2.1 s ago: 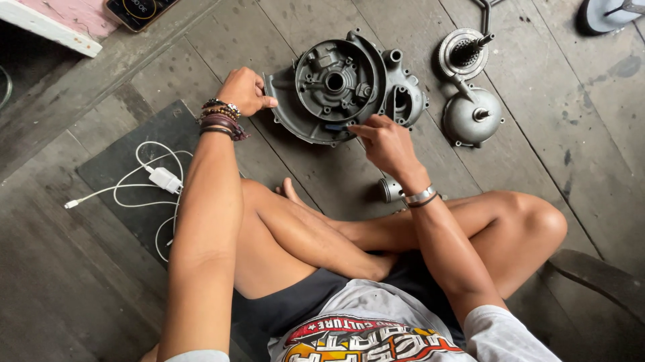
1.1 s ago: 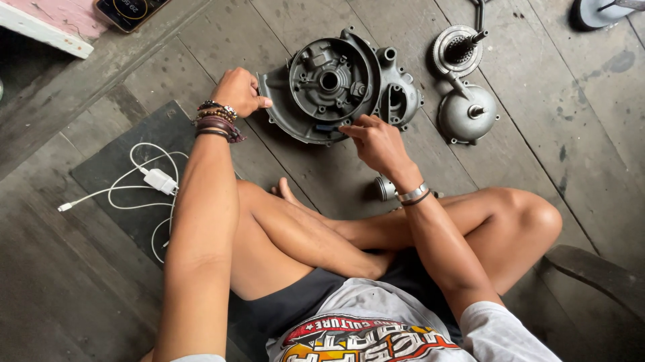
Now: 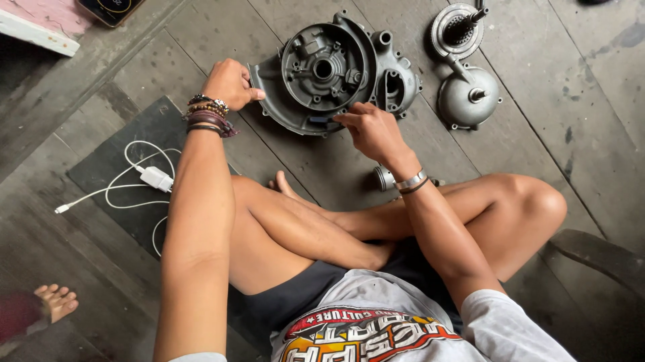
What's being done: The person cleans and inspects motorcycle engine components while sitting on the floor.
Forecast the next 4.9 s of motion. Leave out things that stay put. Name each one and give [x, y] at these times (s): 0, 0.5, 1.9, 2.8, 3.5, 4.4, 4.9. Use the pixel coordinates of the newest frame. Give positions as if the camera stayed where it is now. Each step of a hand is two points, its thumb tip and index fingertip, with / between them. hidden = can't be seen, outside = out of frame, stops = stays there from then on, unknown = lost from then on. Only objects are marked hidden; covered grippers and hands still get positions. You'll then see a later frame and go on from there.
dark blue toothbrush: [331, 120] [326, 126] [334, 117] [330, 120] [345, 118] [354, 114] [357, 113]
left hand: [262, 96]/[242, 91] [262, 96]/[242, 92] [262, 96]/[239, 92] [262, 96]/[240, 93] [264, 95]/[239, 92] [255, 85]/[259, 83] [259, 79]/[254, 81]
right hand: [351, 122]/[335, 117] [343, 126]/[329, 123] [348, 120]/[336, 118] [348, 121]/[331, 119] [366, 119]/[349, 116] [370, 118]/[365, 120] [371, 115]/[367, 119]

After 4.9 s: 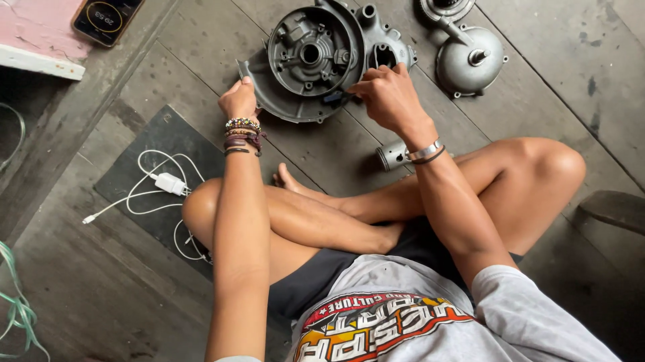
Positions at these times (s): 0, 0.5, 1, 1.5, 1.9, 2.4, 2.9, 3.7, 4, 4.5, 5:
dark blue toothbrush: [345, 94] [334, 98] [331, 98] [324, 104] [323, 104] [323, 105] [329, 100] [322, 107] [334, 101] [322, 104] [324, 105]
left hand: [249, 74]/[246, 77] [252, 76]/[247, 77] [250, 81]/[246, 80] [247, 89]/[248, 85] [249, 86]/[247, 74] [239, 92]/[242, 88] [249, 83]/[240, 65] [245, 87]/[243, 65] [258, 88]/[245, 81] [236, 104]/[222, 79] [254, 100]/[251, 102]
right hand: [360, 94]/[356, 98] [346, 98]/[344, 101] [342, 100]/[342, 103] [336, 104]/[335, 108] [334, 104]/[335, 110] [339, 102]/[327, 103] [346, 96]/[332, 97] [342, 107]/[326, 107] [359, 100]/[339, 101] [338, 103]/[327, 103] [343, 99]/[329, 102]

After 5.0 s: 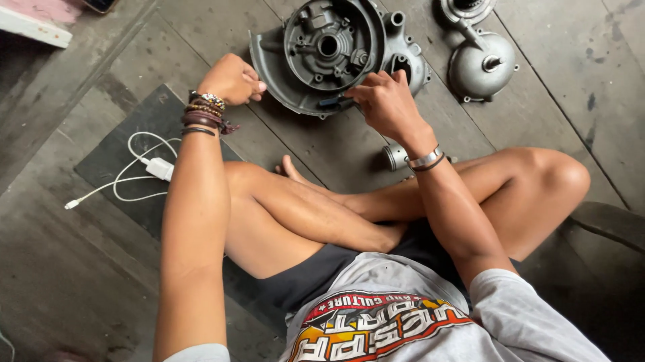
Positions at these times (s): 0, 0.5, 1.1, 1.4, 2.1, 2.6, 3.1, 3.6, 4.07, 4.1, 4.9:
dark blue toothbrush: [341, 99] [348, 100] [342, 95] [338, 96] [327, 96] [338, 99] [348, 101] [353, 91] [345, 95] [342, 95] [355, 94]
right hand: [361, 94]/[346, 96] [367, 95]/[352, 96] [357, 92]/[346, 89] [355, 93]/[342, 90] [352, 100]/[331, 92] [353, 97]/[341, 97] [367, 94]/[350, 94] [372, 86]/[355, 87] [361, 90]/[347, 89] [358, 90]/[345, 90] [375, 90]/[359, 89]

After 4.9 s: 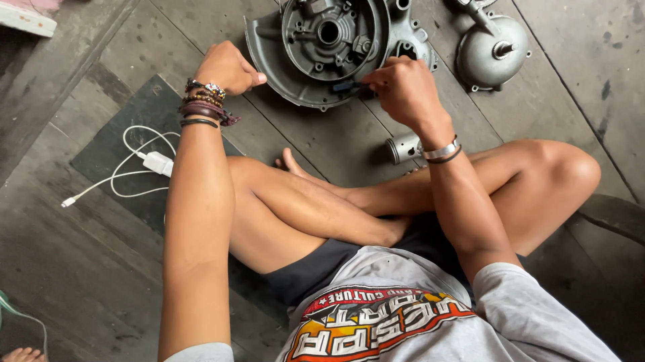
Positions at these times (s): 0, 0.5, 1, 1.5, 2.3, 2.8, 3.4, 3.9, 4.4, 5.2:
dark blue toothbrush: [357, 85] [361, 82] [367, 78] [378, 68] [374, 71] [362, 80] [343, 95] [329, 93] stops
left hand: [264, 80]/[258, 80] [264, 81]/[259, 81] [265, 80]/[258, 80] [264, 80]/[256, 79] [264, 79]/[256, 80] [265, 81]/[255, 82] [265, 80]/[256, 81] [278, 81]/[254, 84] stops
right hand: [378, 81]/[361, 80] [381, 78]/[366, 80] [385, 77]/[368, 77] [400, 63]/[379, 62] [389, 67]/[377, 67] [379, 76]/[365, 77] [357, 91]/[345, 88] [347, 94]/[332, 87] stops

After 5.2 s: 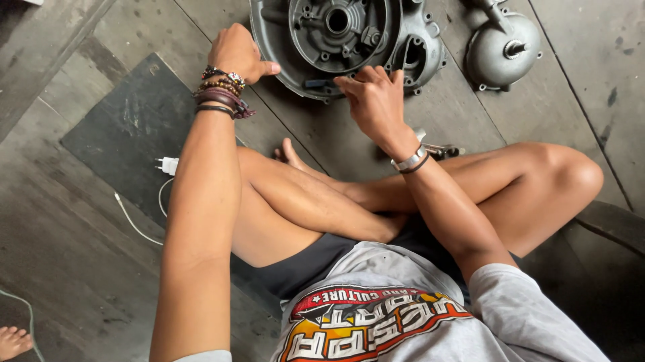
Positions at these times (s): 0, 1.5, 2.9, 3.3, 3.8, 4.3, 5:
dark blue toothbrush: [332, 83] [339, 85] [336, 82] [340, 80] [338, 80] [338, 80] [351, 79]
right hand: [349, 87]/[335, 80] [351, 90]/[347, 89] [349, 84]/[344, 88] [352, 85]/[349, 88] [350, 87]/[346, 85] [350, 86]/[345, 83] [367, 82]/[361, 84]

